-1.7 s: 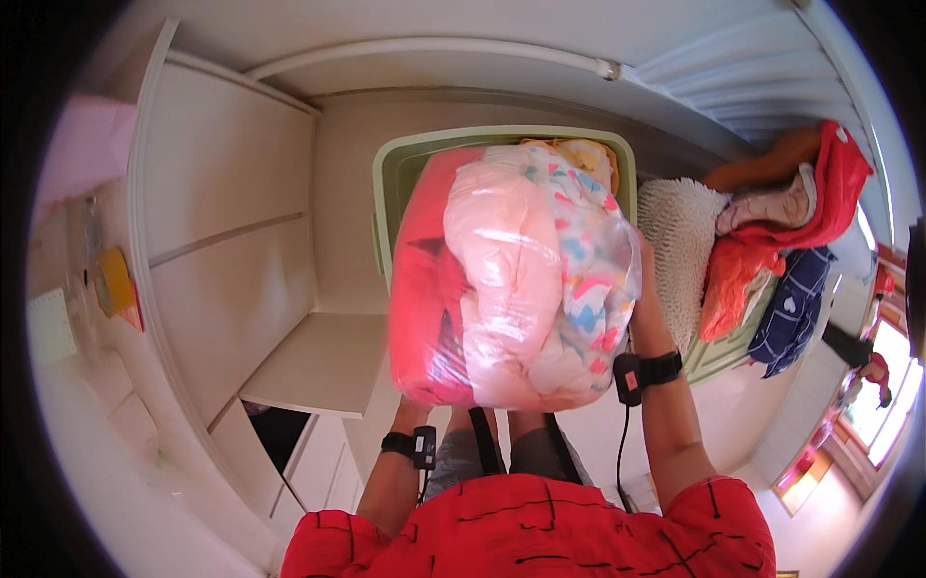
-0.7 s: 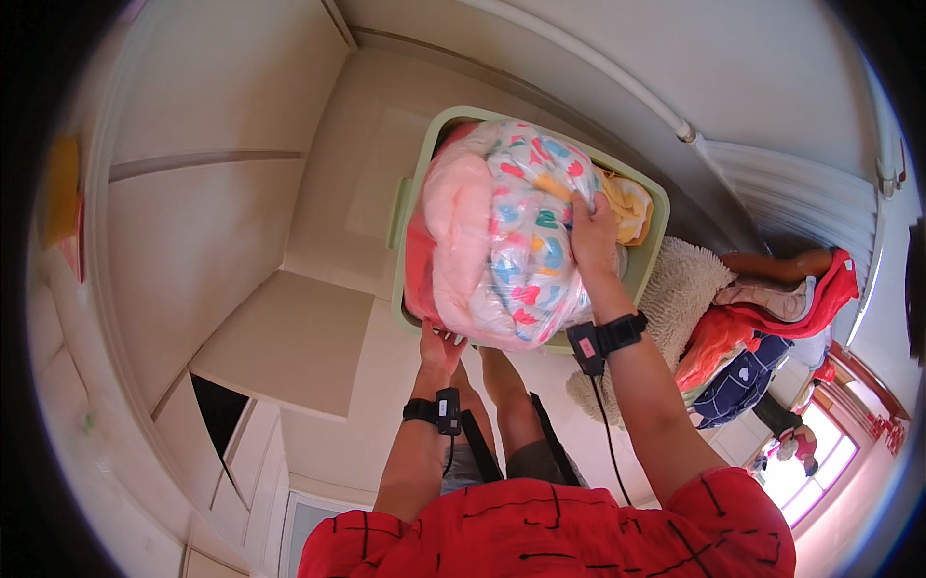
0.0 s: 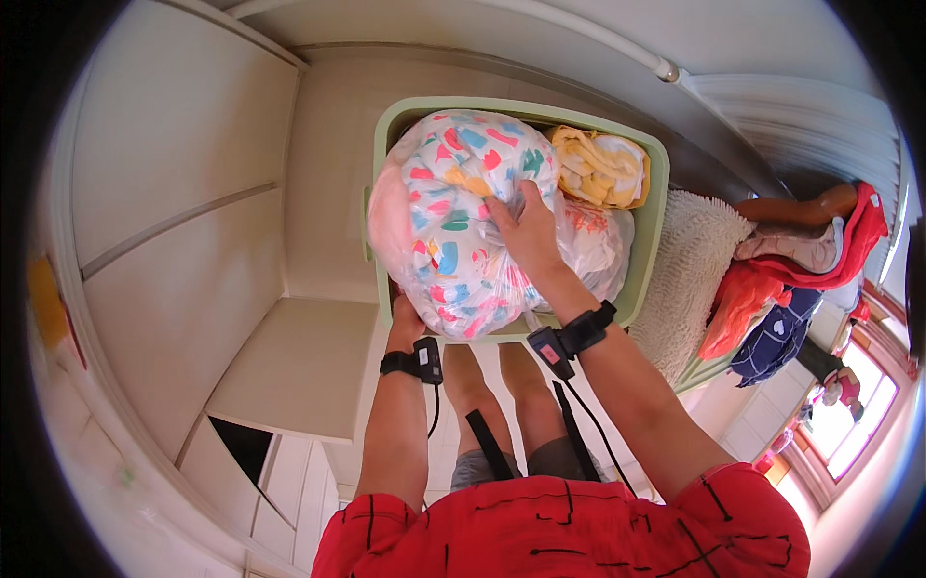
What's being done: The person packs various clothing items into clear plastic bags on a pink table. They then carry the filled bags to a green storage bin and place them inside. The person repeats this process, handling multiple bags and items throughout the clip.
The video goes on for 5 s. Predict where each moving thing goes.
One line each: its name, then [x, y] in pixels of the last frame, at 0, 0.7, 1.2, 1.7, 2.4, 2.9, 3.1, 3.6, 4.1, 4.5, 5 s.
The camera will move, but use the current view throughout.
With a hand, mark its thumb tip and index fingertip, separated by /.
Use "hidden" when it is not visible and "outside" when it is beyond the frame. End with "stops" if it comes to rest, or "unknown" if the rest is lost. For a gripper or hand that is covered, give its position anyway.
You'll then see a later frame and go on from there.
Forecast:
clear bag of pink, red and patterned clothes: [463, 224] [466, 193] [439, 186] [463, 171] [444, 191] [474, 167] [477, 164] [465, 163] [543, 168] stops
left hand: [417, 280]/[428, 275] [423, 243]/[404, 223] [392, 228]/[382, 213] [462, 249]/[394, 225] [488, 248]/[428, 235] [470, 235]/[414, 195] [469, 237]/[439, 174] [435, 220]/[407, 157] [536, 260]/[503, 205] [491, 200]/[489, 178] [572, 217]/[577, 174]
right hand: [492, 202]/[518, 184] [477, 255]/[496, 242] [437, 230]/[470, 211] [448, 196]/[460, 137] [471, 208]/[466, 157] [514, 240]/[529, 196] [548, 262]/[585, 224] [538, 244]/[577, 206] [544, 251]/[581, 230] [607, 274]/[610, 264] [686, 427]/[679, 442]

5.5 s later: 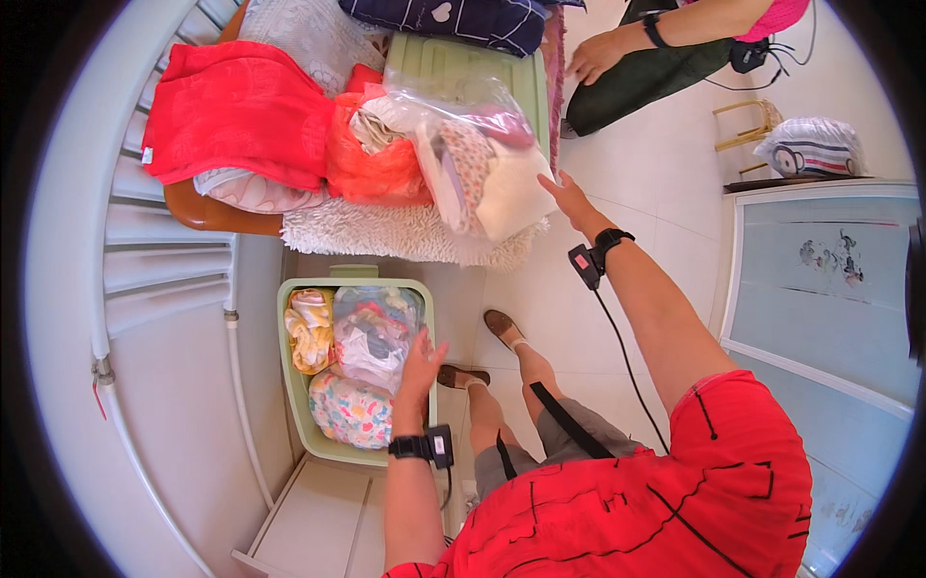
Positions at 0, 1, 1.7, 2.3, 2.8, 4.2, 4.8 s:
clear zip bag of pink and cream hats: [477, 156] [489, 161] [416, 178] [428, 222] [406, 194] [399, 174] [580, 79]
left hand: [447, 346]/[423, 328] [404, 111]/[413, 108] [263, 212]/[266, 178] [354, 264]/[355, 253] [337, 203]/[348, 202] [413, 272]/[408, 274] [527, 174]/[516, 174]
right hand: [538, 180]/[557, 172] [529, 209]/[543, 189] [538, 131]/[530, 130] [542, 200]/[538, 201] [567, 151]/[569, 160] [539, 218]/[531, 211] [606, 180]/[602, 166]

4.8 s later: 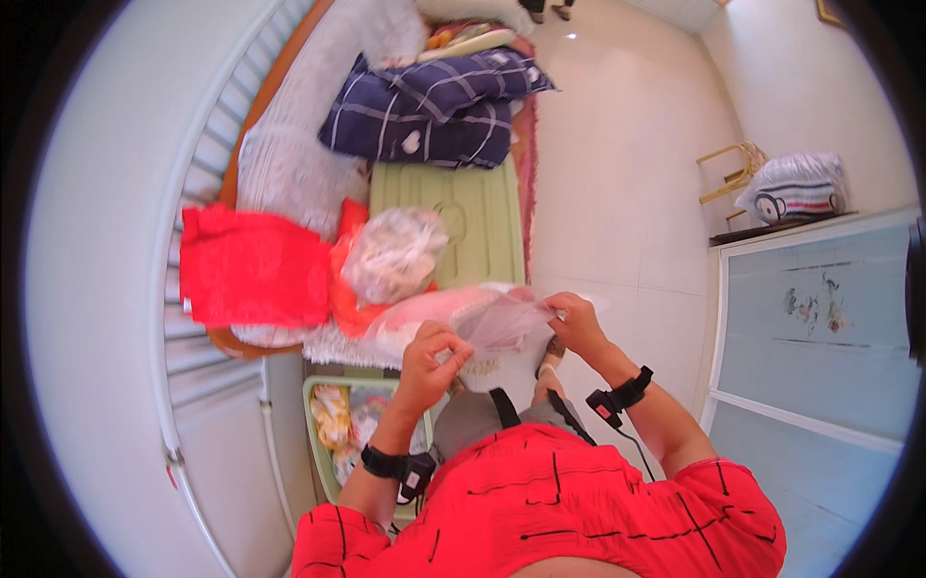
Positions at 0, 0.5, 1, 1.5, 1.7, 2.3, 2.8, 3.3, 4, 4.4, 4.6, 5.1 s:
clear zip bag of pink and cream hats: [477, 327] [689, 258] [741, 123] [760, 46] [767, 32] outside outside outside outside outside stops
left hand: [470, 351]/[462, 353] [650, 225]/[645, 225] [751, 66]/[749, 69] outside outside outside outside outside outside outside outside outside
right hand: [551, 317]/[546, 306] [705, 288]/[713, 278] [747, 140]/[757, 131] [772, 62]/[785, 70] [775, 49]/[785, 55] outside outside outside outside outside outside outside

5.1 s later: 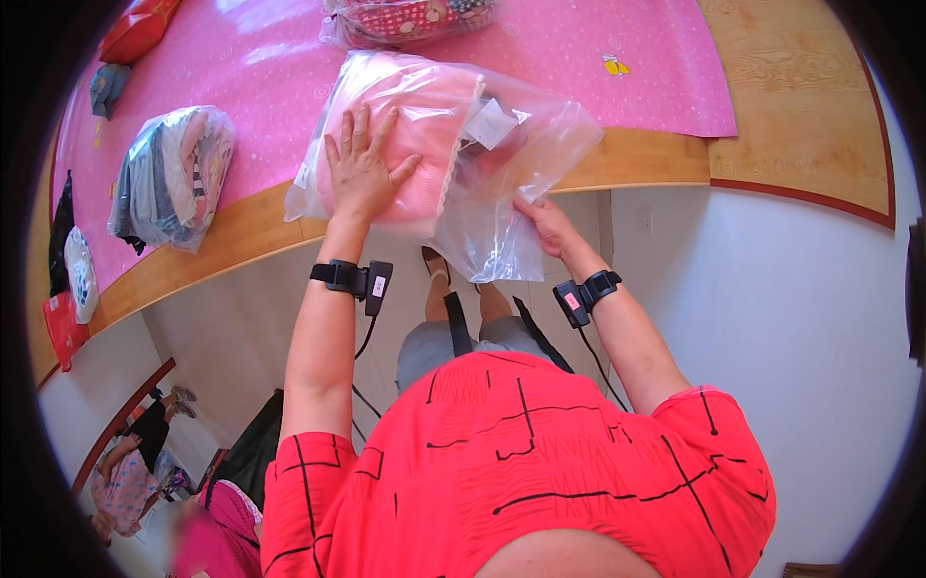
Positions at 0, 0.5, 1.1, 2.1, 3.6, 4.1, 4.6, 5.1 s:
clear zip bag of pink and cream hats: [431, 152] [382, 122] [353, 170] [359, 146] [307, 155] [315, 142] [301, 154] [271, 195]
left hand: [417, 158]/[395, 111] [364, 194]/[346, 168] [295, 210]/[244, 151] [243, 140]/[249, 131] [355, 105]/[370, 45] [363, 72]/[358, 56] [317, 71]/[300, 54] [88, 456]/[81, 436]
right hand: [517, 197]/[507, 199] [421, 60]/[423, 77] [459, 68]/[452, 56] [433, 81]/[379, 53] [436, 63]/[435, 59] [421, 75]/[424, 59] [373, 53]/[378, 36] [262, 85]/[279, 60]

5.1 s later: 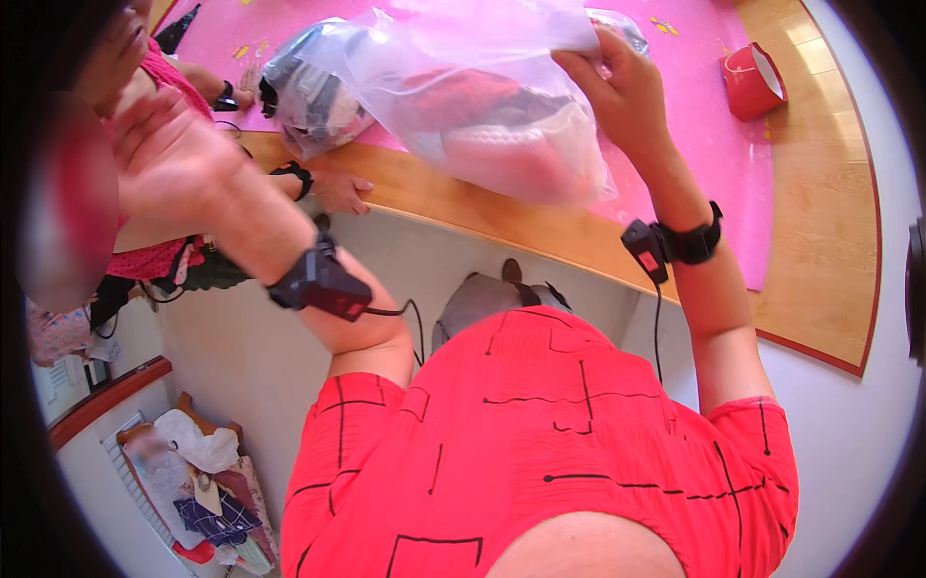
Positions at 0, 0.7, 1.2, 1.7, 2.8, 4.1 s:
clear zip bag of pink and cream hats: [492, 116] [474, 150] [478, 134] [470, 129] [560, 134] [547, 139]
left hand: [90, 176]/[113, 141] [183, 338]/[168, 312] [187, 304]/[179, 281] [193, 261]/[189, 229] [459, 66]/[463, 61] [505, 86]/[506, 77]
right hand: [554, 53]/[567, 49] [532, 39]/[522, 30] [518, 34]/[522, 37] [497, 29]/[498, 30] [697, 179]/[694, 175] [532, 82]/[539, 72]

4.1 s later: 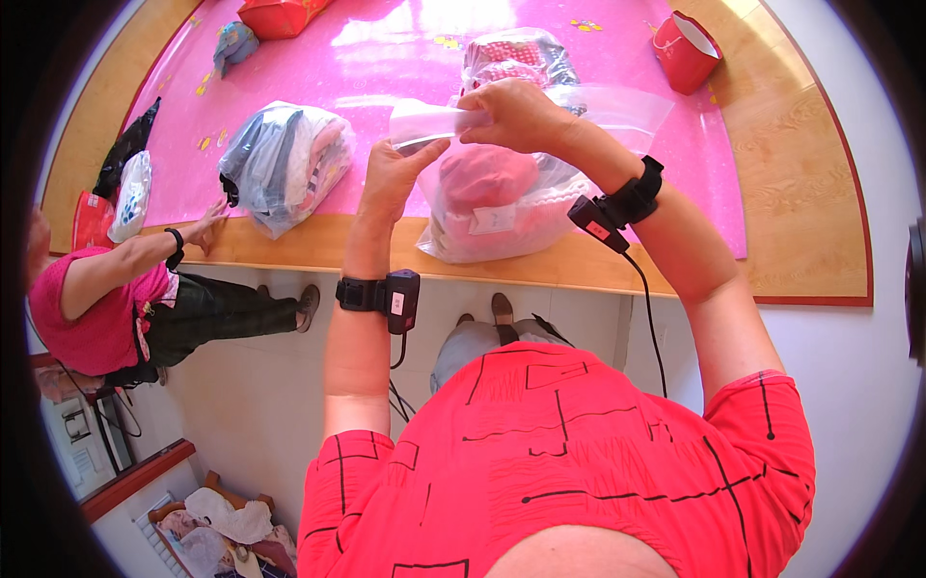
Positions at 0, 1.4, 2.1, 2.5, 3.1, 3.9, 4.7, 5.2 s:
clear zip bag of pink and cream hats: [499, 188] [494, 174] [494, 165] [491, 162] [494, 167] [495, 157] [495, 167] [484, 171]
left hand: [447, 146]/[448, 135] [402, 123]/[385, 107] [472, 107]/[457, 106] [460, 101]/[450, 93] [512, 97]/[506, 79] [508, 87]/[487, 79] [504, 90]/[489, 82] [410, 118]/[395, 107]
right hand: [472, 135]/[478, 123] [517, 107]/[522, 100] [566, 95]/[569, 81] [554, 95]/[561, 84] [551, 90]/[555, 80] [538, 87]/[543, 79] [529, 86]/[534, 78] [534, 94]/[541, 84]

